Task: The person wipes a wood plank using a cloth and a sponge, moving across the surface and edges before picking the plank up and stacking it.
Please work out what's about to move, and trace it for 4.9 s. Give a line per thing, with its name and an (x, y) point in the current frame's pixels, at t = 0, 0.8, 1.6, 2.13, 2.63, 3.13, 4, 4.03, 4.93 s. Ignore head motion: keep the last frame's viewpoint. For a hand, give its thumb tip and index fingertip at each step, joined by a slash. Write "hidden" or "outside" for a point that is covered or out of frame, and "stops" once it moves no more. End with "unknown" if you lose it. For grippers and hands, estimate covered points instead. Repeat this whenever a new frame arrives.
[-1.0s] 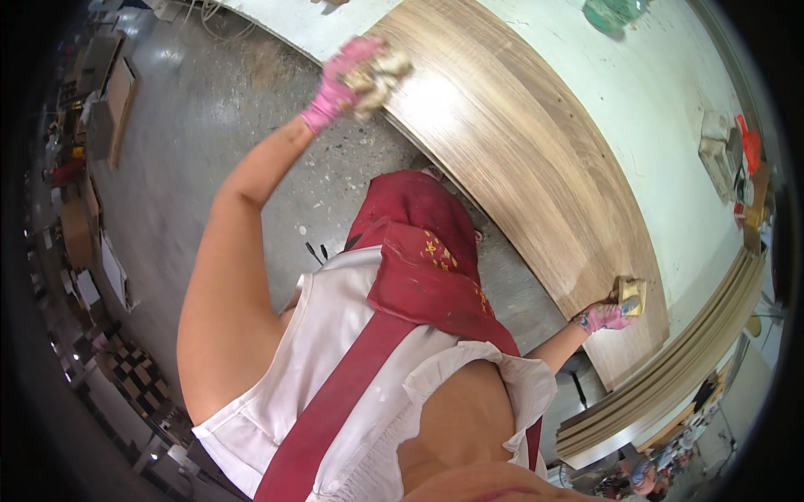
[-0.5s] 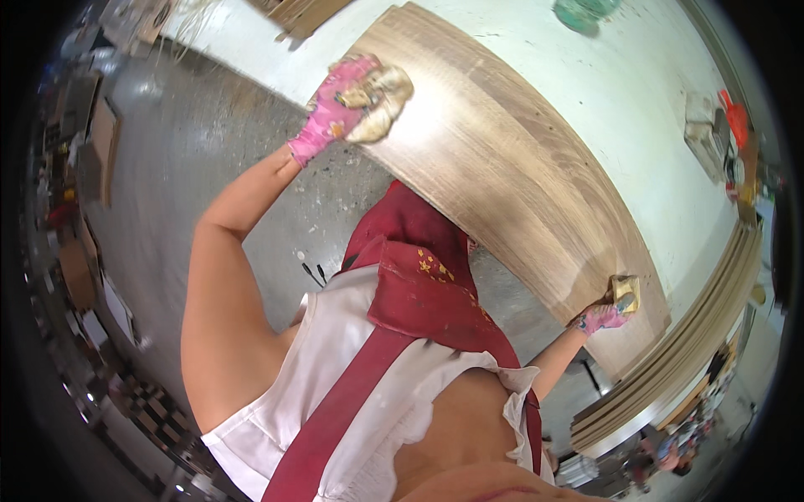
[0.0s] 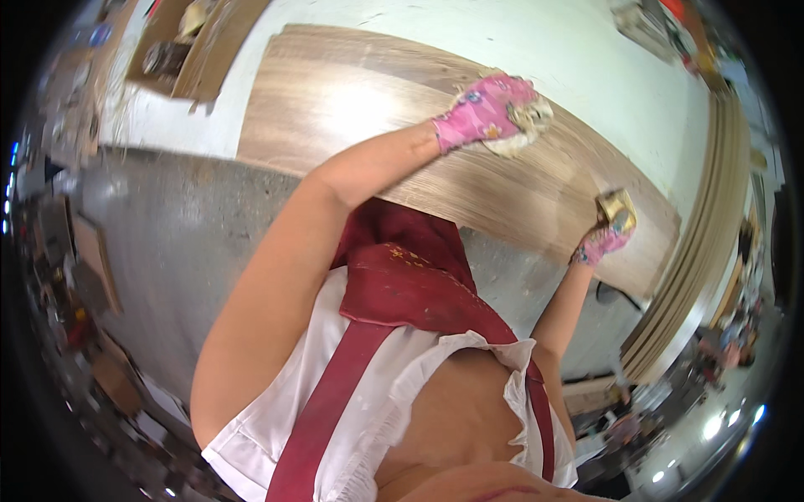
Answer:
crumpled beige cloth: (521, 122) (645, 209) (573, 253) (309, 153) (323, 233) (403, 241) (448, 258) (464, 258) (681, 244)
yellow sponge: (616, 208) (582, 243) (612, 310) (609, 183) (602, 128) (584, 175) (655, 363) (653, 369) (605, 419)
plain wood-grain plank: (459, 157) (459, 157) (459, 157) (459, 157) (459, 157) (470, 187) (579, 240) (583, 245) (691, 281)
left hand: (517, 118)/(527, 98) (650, 217)/(661, 207) (548, 263)/(582, 264) (300, 152)/(298, 127) (316, 222)/(309, 207) (400, 211)/(407, 213) (458, 218)/(456, 224) (478, 216)/(474, 223) (701, 242)/(698, 243)
right hand: (626, 212)/(628, 205) (573, 245)/(594, 236) (619, 317)/(617, 297) (618, 191)/(621, 181) (608, 130)/(616, 125) (588, 180)/(609, 177) (652, 376)/(656, 368) (649, 383)/(654, 375) (605, 427)/(607, 422)

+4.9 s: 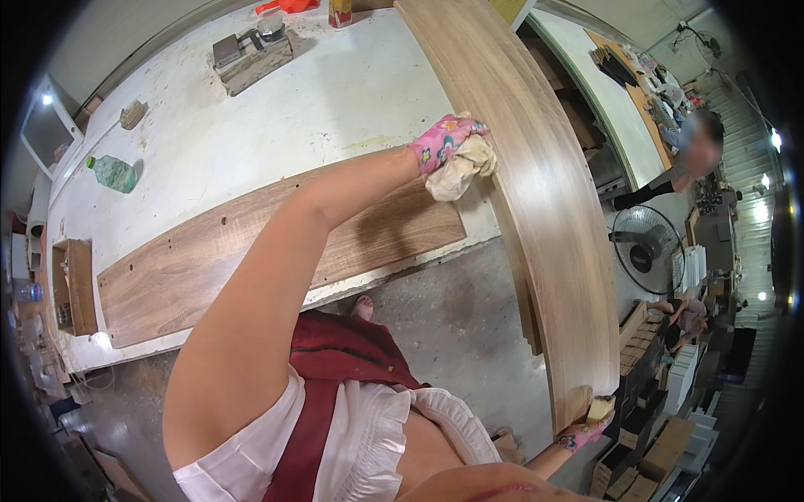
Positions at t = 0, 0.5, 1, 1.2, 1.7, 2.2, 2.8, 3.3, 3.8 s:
crumpled beige cloth: (461, 169) (487, 172) (426, 232) (385, 224) (397, 221) (377, 192) (393, 249) (398, 275) (437, 251)
yellow sponge: (601, 409) (607, 338) (622, 327) (616, 270) (326, 181) (200, 291) (210, 161) (291, 162) (544, 160)
plain wood-grain plank: (543, 182) (542, 159) (641, 92) stops
left hand: (483, 136)/(486, 141) (504, 141)/(505, 146) (431, 188)/(442, 183) (383, 196)/(382, 174) (410, 226)/(384, 187) (399, 207)/(401, 184) (397, 248)/(391, 215) (411, 284)/(426, 257) (433, 271)/(449, 252)
right hand: (607, 418)/(610, 406) (597, 349)/(613, 337) (620, 328)/(629, 320) (611, 270)/(612, 257) (330, 191)/(328, 151) (209, 280)/(200, 276) (213, 171)/(217, 161) (301, 179)/(305, 164) (527, 168)/(532, 164)

